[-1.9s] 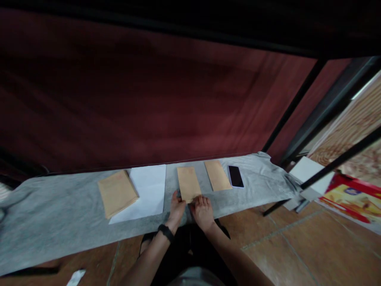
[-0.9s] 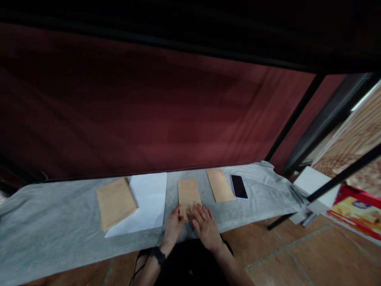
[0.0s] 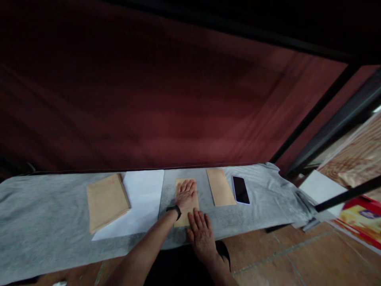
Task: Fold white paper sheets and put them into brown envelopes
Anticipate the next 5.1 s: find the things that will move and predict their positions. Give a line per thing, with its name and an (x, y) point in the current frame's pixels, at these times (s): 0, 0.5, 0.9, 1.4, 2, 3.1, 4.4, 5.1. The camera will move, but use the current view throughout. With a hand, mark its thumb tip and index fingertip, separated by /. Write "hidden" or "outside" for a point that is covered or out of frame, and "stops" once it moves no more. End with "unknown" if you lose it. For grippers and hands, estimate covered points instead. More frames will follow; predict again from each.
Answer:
left hand: (194, 194)/(196, 185) (188, 242)/(192, 222) (187, 242)/(192, 224) (187, 242)/(192, 225) (177, 235)/(182, 225) unknown
right hand: (189, 230)/(189, 214) (193, 219)/(188, 211) (187, 201)/(186, 191) (190, 222)/(189, 208) (199, 224)/(200, 216) (196, 219)/(193, 221) (193, 229)/(186, 217) (194, 230)/(186, 220)

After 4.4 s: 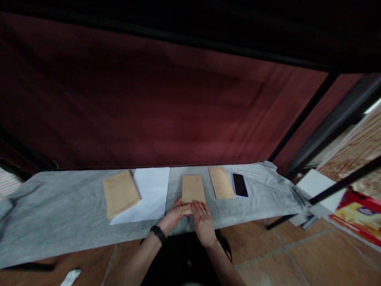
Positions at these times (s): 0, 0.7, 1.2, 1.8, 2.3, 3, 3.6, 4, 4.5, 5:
brown envelope: (193, 193) (193, 195) (193, 194) (198, 184) (193, 190) (189, 189) (189, 190) (190, 188) (219, 177) (221, 180)
left hand: (192, 206)/(191, 199) (202, 192)/(203, 184) (199, 200)/(203, 193) (184, 205)/(183, 200) (190, 206)/(185, 196) (193, 208)/(195, 200) (188, 220)/(187, 207) (187, 220)/(186, 206) (182, 216)/(183, 205) (181, 217)/(183, 206)
right hand: (197, 217)/(190, 206) (197, 219)/(190, 209) (197, 219)/(190, 209) (205, 200)/(202, 197) (199, 207)/(199, 208) (194, 221)/(193, 209) (201, 207)/(200, 203) (194, 202)/(197, 205) (223, 187)/(226, 192) (228, 190)/(229, 196)

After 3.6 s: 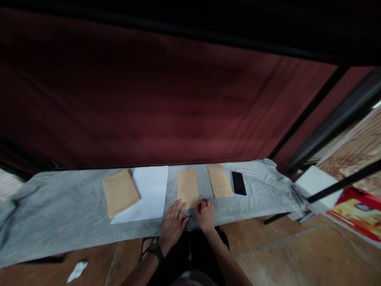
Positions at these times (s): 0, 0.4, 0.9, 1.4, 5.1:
brown envelope: (188, 189) (189, 188) (217, 177) (219, 179) (221, 180)
left hand: (186, 218)/(186, 206) (186, 218)/(185, 204) (181, 214)/(182, 204) (180, 215)/(182, 205) (202, 223)/(206, 217)
right hand: (199, 206)/(199, 202) (193, 202)/(195, 204) (221, 187)/(225, 191) (226, 189)/(228, 194) unknown

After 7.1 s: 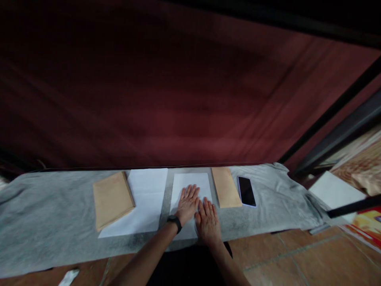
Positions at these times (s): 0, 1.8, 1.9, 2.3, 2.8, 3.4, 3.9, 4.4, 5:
white paper sheet: (192, 203) (188, 208) (188, 208) (190, 183) (193, 198) (190, 211) (189, 208) stops
left hand: (196, 199)/(199, 190) (177, 202)/(176, 200) (176, 202)/(175, 199) (176, 184)/(176, 181) (169, 205)/(181, 198) (167, 210)/(175, 204) (183, 210)/(186, 200) (200, 198)/(202, 189) (190, 225)/(193, 211)
right hand: (198, 215)/(199, 203) (206, 198)/(207, 196) (206, 198)/(206, 197) (212, 181)/(209, 179) (214, 207)/(210, 202) (211, 238)/(203, 225) (209, 234)/(202, 217) (205, 240)/(200, 223) (206, 237)/(200, 221)

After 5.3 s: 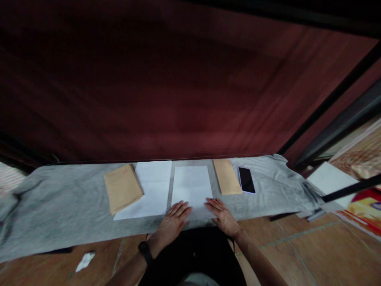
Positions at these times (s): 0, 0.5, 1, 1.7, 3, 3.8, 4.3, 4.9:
left hand: (185, 222)/(192, 210) (184, 222)/(192, 210) (184, 222)/(193, 212) (180, 221)/(191, 210) (168, 224)/(181, 216) (176, 205)/(177, 205) (177, 187)/(176, 192) (178, 182)/(175, 183)
right hand: (214, 219)/(205, 206) (191, 195)/(188, 186) (191, 185)/(190, 176) (207, 196)/(198, 191) (221, 219)/(210, 213) (215, 207)/(213, 206) (213, 191)/(213, 192) (212, 187)/(213, 187)

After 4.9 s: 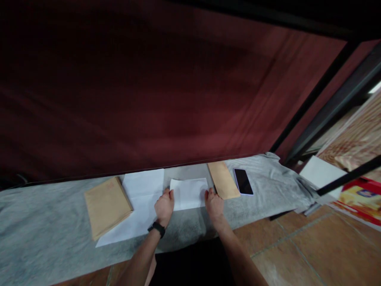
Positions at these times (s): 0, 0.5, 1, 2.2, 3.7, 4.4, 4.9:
white paper sheet: (189, 194) (189, 194) (189, 194) (188, 193) (189, 194) (192, 190) (194, 201)
left hand: (172, 192)/(169, 193) (173, 192)/(169, 193) (172, 191)/(169, 193) (184, 197)/(181, 187) (175, 200)/(177, 196) (181, 203)/(179, 194) (176, 207)/(171, 190)
right hand: (209, 193)/(210, 193) (194, 197)/(195, 186) (193, 198)/(196, 187) (189, 194)/(190, 186) (196, 208)/(199, 195) (203, 198)/(198, 193) unknown

